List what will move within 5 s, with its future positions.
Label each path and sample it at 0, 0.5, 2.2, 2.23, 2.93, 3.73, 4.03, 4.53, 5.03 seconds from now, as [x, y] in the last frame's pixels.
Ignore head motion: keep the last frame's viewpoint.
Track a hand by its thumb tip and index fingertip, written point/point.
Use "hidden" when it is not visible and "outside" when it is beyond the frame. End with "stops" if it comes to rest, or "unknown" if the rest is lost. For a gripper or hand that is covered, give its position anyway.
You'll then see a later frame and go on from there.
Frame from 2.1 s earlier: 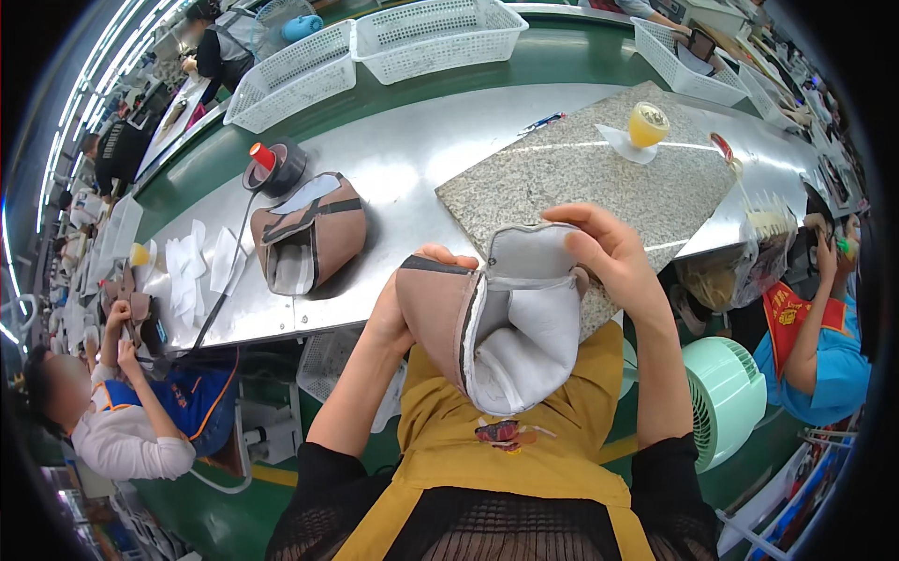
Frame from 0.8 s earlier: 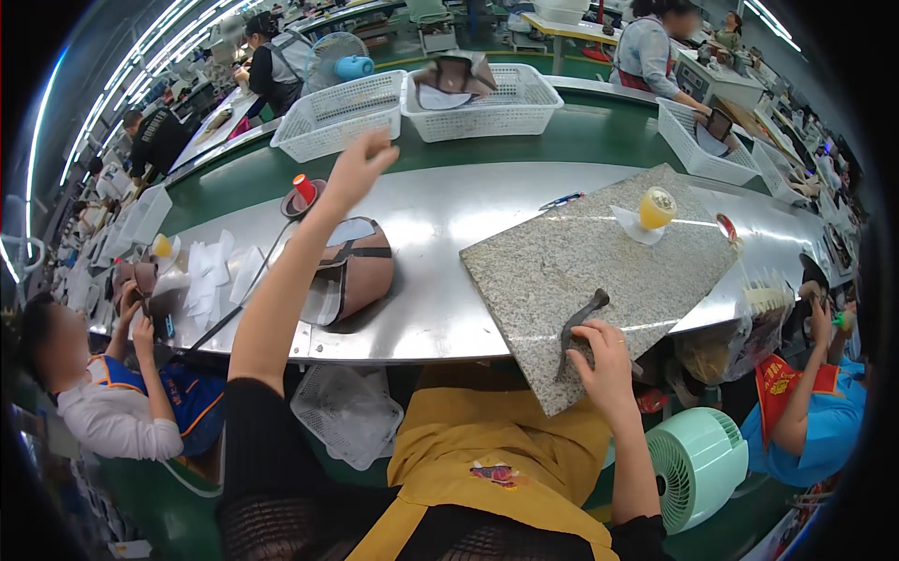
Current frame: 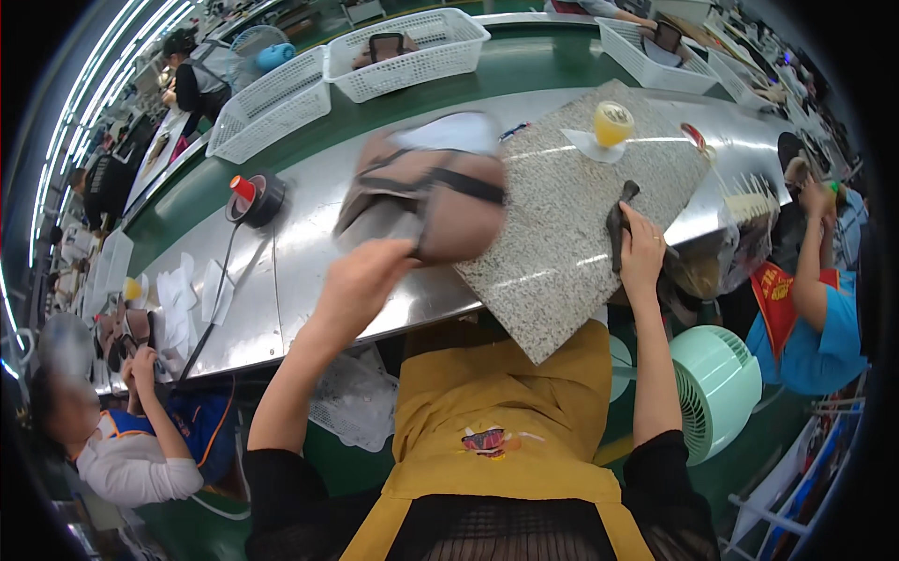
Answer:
brown boot upper with grey lining: [426, 192] [501, 252] [480, 257] [480, 258] [493, 277] stops
yellow glue bottle: [612, 123] [612, 123] [680, 232] [672, 235] [553, 227] [551, 299] [545, 195] [574, 212] [565, 215]
left hand: [405, 266]/[403, 246] [442, 256]/[468, 230] [488, 249]/[494, 223] [484, 262]/[492, 232] [508, 281]/[502, 247] stops
right hand: [626, 232]/[625, 206] [642, 221]/[644, 186] [708, 231]/[683, 205] [699, 234]/[677, 205] [540, 243]/[554, 191] [547, 314]/[550, 256] [531, 215]/[541, 159] [568, 230]/[569, 180] [555, 234]/[562, 174]

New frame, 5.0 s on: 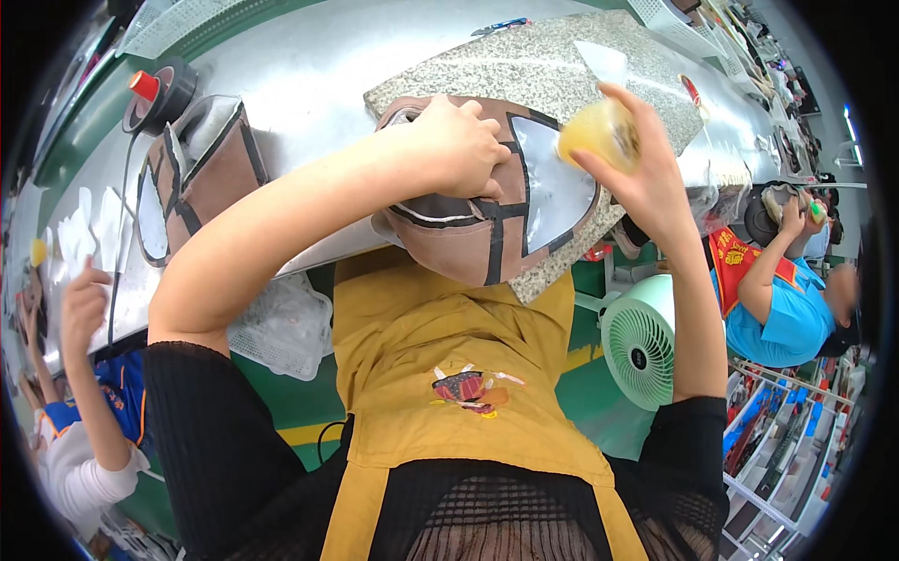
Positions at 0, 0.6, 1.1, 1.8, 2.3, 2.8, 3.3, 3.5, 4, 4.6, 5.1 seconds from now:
yellow glue bottle: [597, 136] [592, 148] [596, 172] [557, 114] [591, 200] [576, 199] [656, 145] [631, 119] [646, 43] [629, 57] [629, 57]
left hand: [491, 195]/[493, 155] [492, 196]/[496, 158] [491, 196]/[492, 157] [495, 196]/[500, 156] [494, 196]/[497, 157] [497, 195]/[497, 156] [493, 195]/[498, 155] [490, 197]/[494, 159] [488, 201]/[492, 162] [487, 195]/[498, 151] [385, 228]/[401, 180]
right hand: [578, 155]/[602, 87] [574, 172]/[594, 104] [580, 189]/[597, 121] [540, 132]/[559, 73] [578, 210]/[593, 144] [560, 220]/[576, 149] [638, 154]/[668, 102] [613, 134]/[641, 73] [623, 51]/[653, 16] [635, 54]/[668, 32] [641, 151]/[646, 136]

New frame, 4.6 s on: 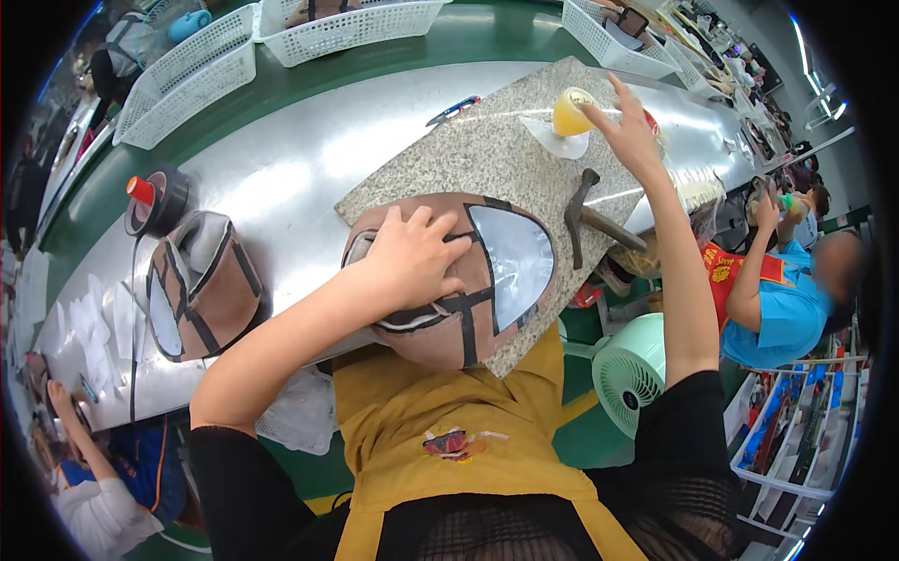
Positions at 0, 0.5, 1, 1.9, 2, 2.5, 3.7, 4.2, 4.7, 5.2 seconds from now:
brown boot upper with grey lining: [452, 280] [451, 284] [426, 246] [445, 293] [467, 321] [508, 378] [520, 433] [494, 424] [515, 410] [511, 415]
left hand: [456, 283]/[463, 239] [364, 332]/[372, 289] [325, 214]/[350, 208] [282, 250]/[333, 230] [320, 246]/[376, 248] [435, 318]/[471, 308] [514, 427]/[515, 414] [472, 418]/[477, 408] [492, 415]/[504, 385] [508, 393]/[502, 385]
right hand: [582, 109]/[612, 74] [604, 204]/[607, 187] [606, 276]/[601, 252] [595, 334]/[594, 328] [614, 315]/[610, 315] [561, 397]/[551, 386] [564, 412]/[557, 403] [536, 398]/[521, 389] [552, 386]/[543, 380] [544, 389]/[546, 382]

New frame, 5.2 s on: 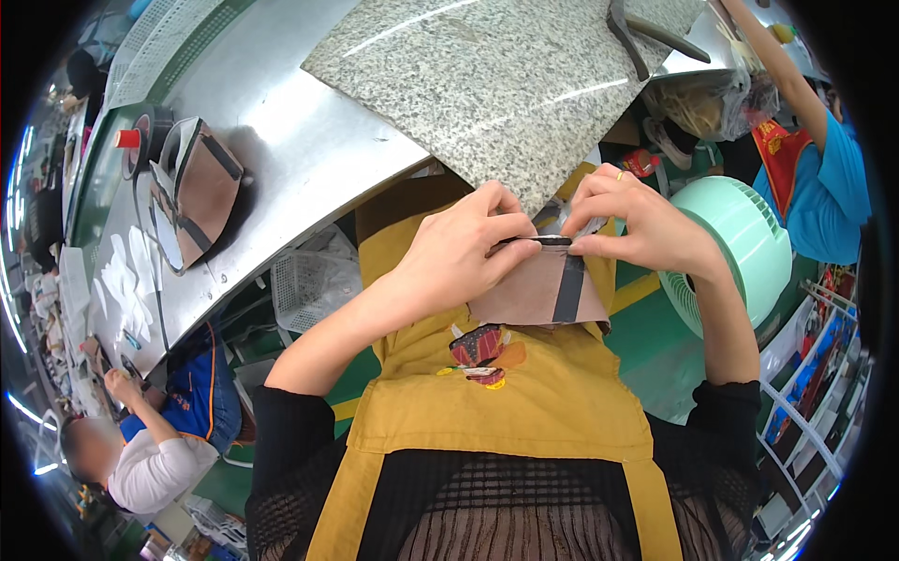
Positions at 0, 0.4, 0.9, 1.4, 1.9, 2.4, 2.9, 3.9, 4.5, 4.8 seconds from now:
brown boot upper with grey lining: [542, 280] [539, 248] [549, 228] [547, 229] [553, 228] [555, 231] [548, 235] [541, 229] stops
dark metal hammer: [621, 25] [621, 25] [621, 25] [621, 25] [621, 25] [648, 76] [624, 198] [612, 214] [619, 182] [621, 174]
left hand: [531, 246]/[525, 238] [528, 208]/[517, 200] [536, 183]/[536, 176] [535, 186]/[541, 180] [530, 190]/[543, 184] [523, 212]/[546, 194] [519, 207]/[542, 194] [512, 193]/[530, 182] [499, 195]/[519, 186] [500, 193]/[518, 187]
right hand: [580, 244]/[583, 235] [578, 201]/[580, 196] [574, 183]/[579, 177] [573, 186]/[575, 180] [644, 57]/[639, 39] [638, 104]/[631, 101] [619, 221]/[604, 178] [607, 244]/[588, 196] [608, 209]/[589, 172] [601, 206]/[582, 171]

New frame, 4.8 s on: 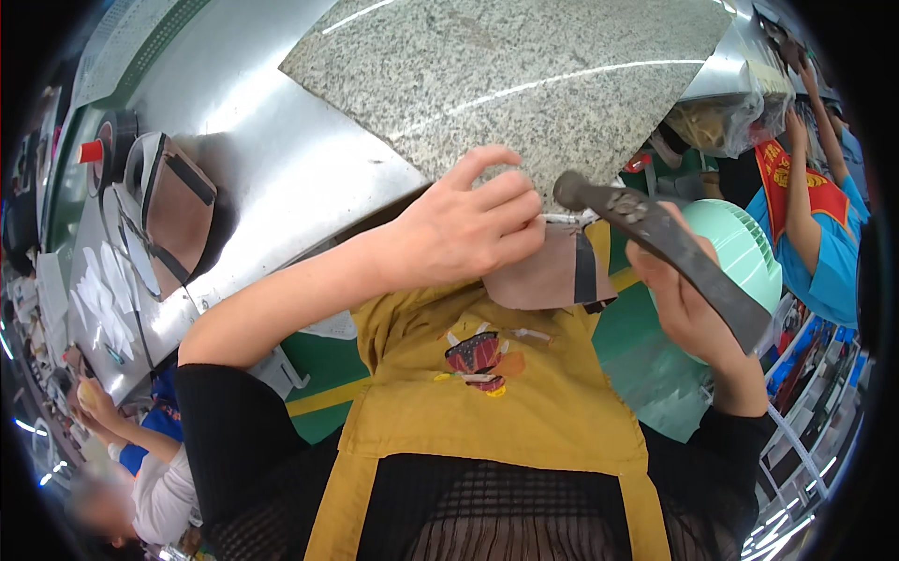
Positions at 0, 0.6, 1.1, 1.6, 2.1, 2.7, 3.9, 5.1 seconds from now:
dark metal hammer: [646, 231] [620, 235] [619, 228] [588, 264] [605, 230] [581, 251] [642, 250] [597, 278]
left hand: [508, 223]/[529, 220] [496, 229]/[521, 223] [488, 229]/[510, 222] [485, 230]/[506, 217] [483, 235]/[503, 224] [478, 242]/[497, 225] [513, 238]/[524, 231] [492, 237]/[511, 227]
right hand: [618, 258]/[604, 218] [608, 262]/[598, 229] [611, 253]/[597, 229] [593, 263]/[573, 233] [591, 271]/[577, 223] [587, 260]/[568, 237] [620, 280]/[607, 239] [597, 301]/[578, 249]

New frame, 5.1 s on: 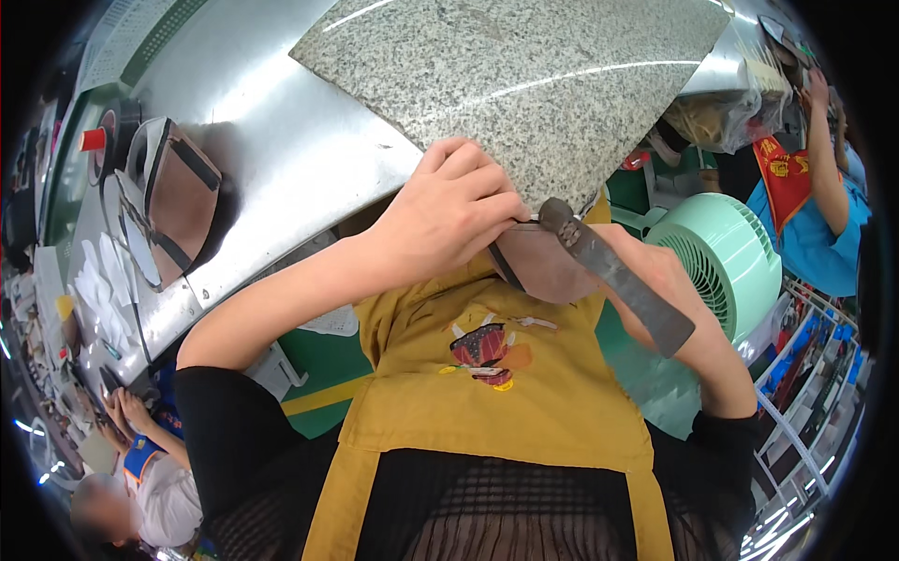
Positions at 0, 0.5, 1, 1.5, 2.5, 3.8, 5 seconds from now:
dark metal hammer: [604, 262] [613, 249] [578, 273] [635, 244] [631, 241] [588, 267] [624, 244]
left hand: [498, 225]/[518, 215] [490, 226]/[510, 218] [496, 227]/[508, 216] [546, 218]/[544, 209] [510, 233]/[535, 221] [501, 229]/[511, 220] [507, 236]/[523, 225]
right hand: [603, 287]/[584, 235] [604, 273]/[587, 233] [584, 277]/[569, 237] [627, 263]/[615, 237] [608, 273]/[598, 224] [583, 271]/[567, 238] [611, 262]/[591, 217]

